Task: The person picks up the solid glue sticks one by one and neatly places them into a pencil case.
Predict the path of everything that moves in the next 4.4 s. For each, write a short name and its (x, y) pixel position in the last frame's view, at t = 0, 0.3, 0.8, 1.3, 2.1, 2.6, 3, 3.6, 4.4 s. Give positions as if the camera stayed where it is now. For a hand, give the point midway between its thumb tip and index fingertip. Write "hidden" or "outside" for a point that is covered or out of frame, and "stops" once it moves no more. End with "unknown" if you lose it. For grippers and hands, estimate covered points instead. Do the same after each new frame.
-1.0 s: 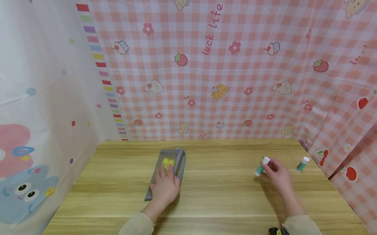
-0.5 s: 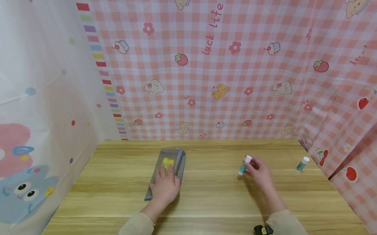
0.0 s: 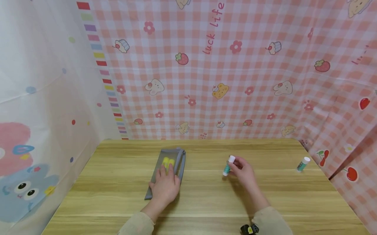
green glue stick with white cap: (229, 166) (221, 167) (208, 169) (198, 170) (185, 170) (182, 171) (179, 170) hidden hidden
right hand: (227, 159) (219, 159) (207, 161) (197, 162) (185, 162) (182, 163) (181, 164) (184, 164) (201, 162)

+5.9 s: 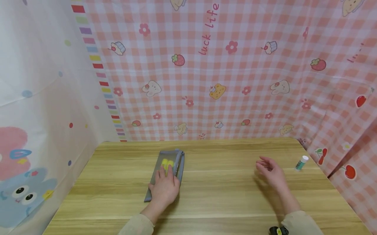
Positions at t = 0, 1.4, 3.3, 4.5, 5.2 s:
green glue stick with white cap: (302, 163) (302, 163) (302, 163) (281, 160) (253, 159)
right hand: (255, 159) (291, 160) (295, 156) (279, 155) (251, 153)

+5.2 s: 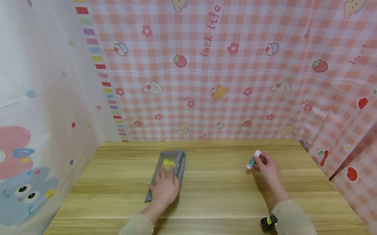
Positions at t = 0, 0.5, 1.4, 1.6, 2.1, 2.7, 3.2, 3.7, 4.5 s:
green glue stick with white cap: (254, 160) (234, 161) (207, 167) (202, 169) (192, 171) (185, 172) (179, 172) (177, 174) (176, 171)
right hand: (252, 154) (232, 155) (206, 160) (201, 162) (191, 164) (185, 165) (182, 167) (179, 171) (185, 170)

